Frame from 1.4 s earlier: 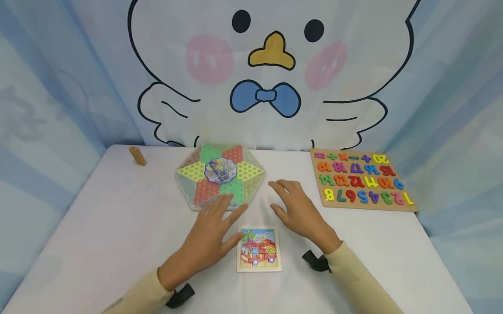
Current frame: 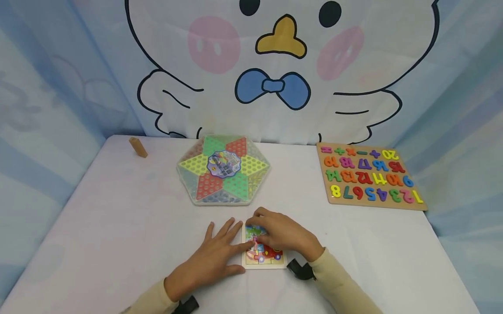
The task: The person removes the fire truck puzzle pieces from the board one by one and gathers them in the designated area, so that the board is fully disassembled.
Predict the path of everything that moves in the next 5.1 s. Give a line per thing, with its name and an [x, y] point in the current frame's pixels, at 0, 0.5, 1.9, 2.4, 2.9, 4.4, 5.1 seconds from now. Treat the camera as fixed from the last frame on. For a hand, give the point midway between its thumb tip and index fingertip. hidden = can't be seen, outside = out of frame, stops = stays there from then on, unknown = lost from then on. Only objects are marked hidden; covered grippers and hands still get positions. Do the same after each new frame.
green tree corner puzzle piece: [251, 231] [251, 231] [250, 233] [251, 230] [271, 217] [291, 218] [290, 217]
right hand: [251, 232] [252, 232] [250, 231] [251, 231] [269, 216] [289, 216] [278, 215]

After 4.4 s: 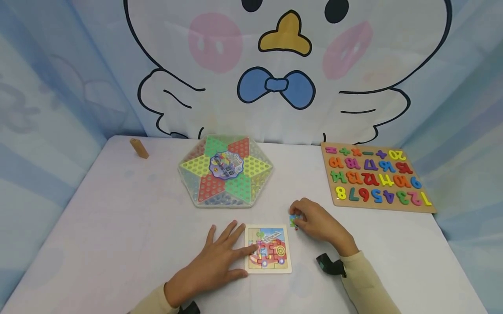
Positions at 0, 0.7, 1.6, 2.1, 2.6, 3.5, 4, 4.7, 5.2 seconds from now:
blue and green edge puzzle piece: [266, 234] [266, 234] [266, 236] [266, 232] [267, 233] [269, 232] [314, 221] stops
right hand: [293, 218] [282, 218] [264, 237] [264, 232] [264, 232] [267, 230] [313, 220] [308, 220] [307, 219]

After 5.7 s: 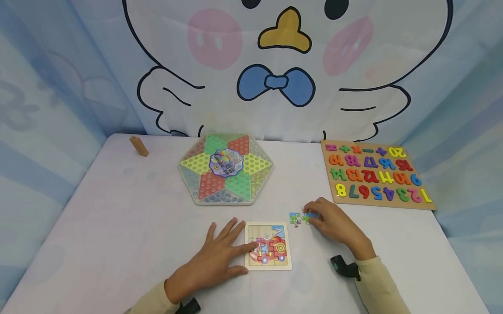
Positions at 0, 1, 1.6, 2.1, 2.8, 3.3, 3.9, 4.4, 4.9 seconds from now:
right hand: [307, 216] [296, 211] [275, 234] [271, 235] [273, 233] [275, 230] [275, 231] [276, 230] [279, 227]

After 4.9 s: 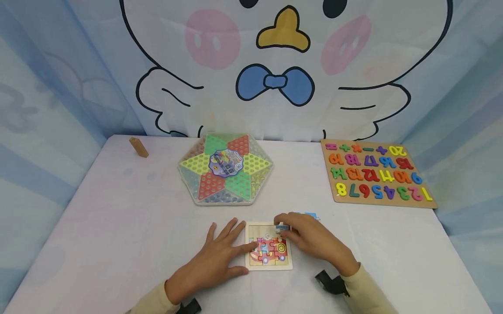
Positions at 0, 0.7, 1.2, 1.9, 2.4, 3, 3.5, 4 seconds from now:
blue ladder corner puzzle piece: [282, 229] [331, 216] [327, 216] stops
right hand: [279, 227] [327, 217] [324, 216] [324, 216] [324, 215] [292, 223] [260, 239] [260, 241]

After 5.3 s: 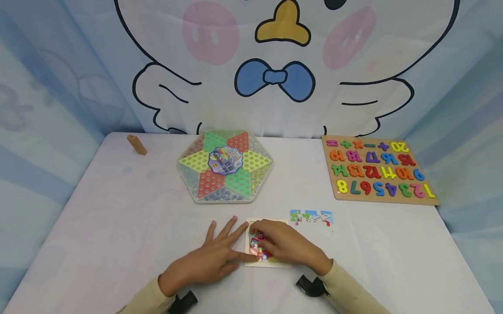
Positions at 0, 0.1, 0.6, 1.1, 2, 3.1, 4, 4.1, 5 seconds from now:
red truck cab puzzle piece: [256, 240] [256, 240] [256, 241] [259, 237] [300, 234] [299, 230] hidden hidden [299, 229]
right hand: [255, 237] [255, 237] [254, 238] [258, 233] [303, 231] [301, 229] [275, 234] [271, 233] [267, 239]

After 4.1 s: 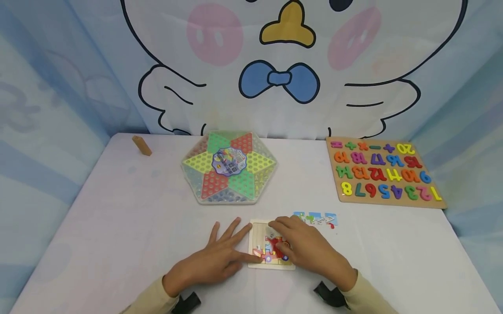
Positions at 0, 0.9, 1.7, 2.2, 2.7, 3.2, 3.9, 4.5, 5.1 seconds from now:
red truck center puzzle piece: [272, 242] [272, 241] [273, 241] [272, 238] [300, 221] [321, 239] [318, 233] stops
right hand: [274, 235] [270, 240] [270, 239] [268, 238] [297, 219] [320, 235] [317, 229] stops

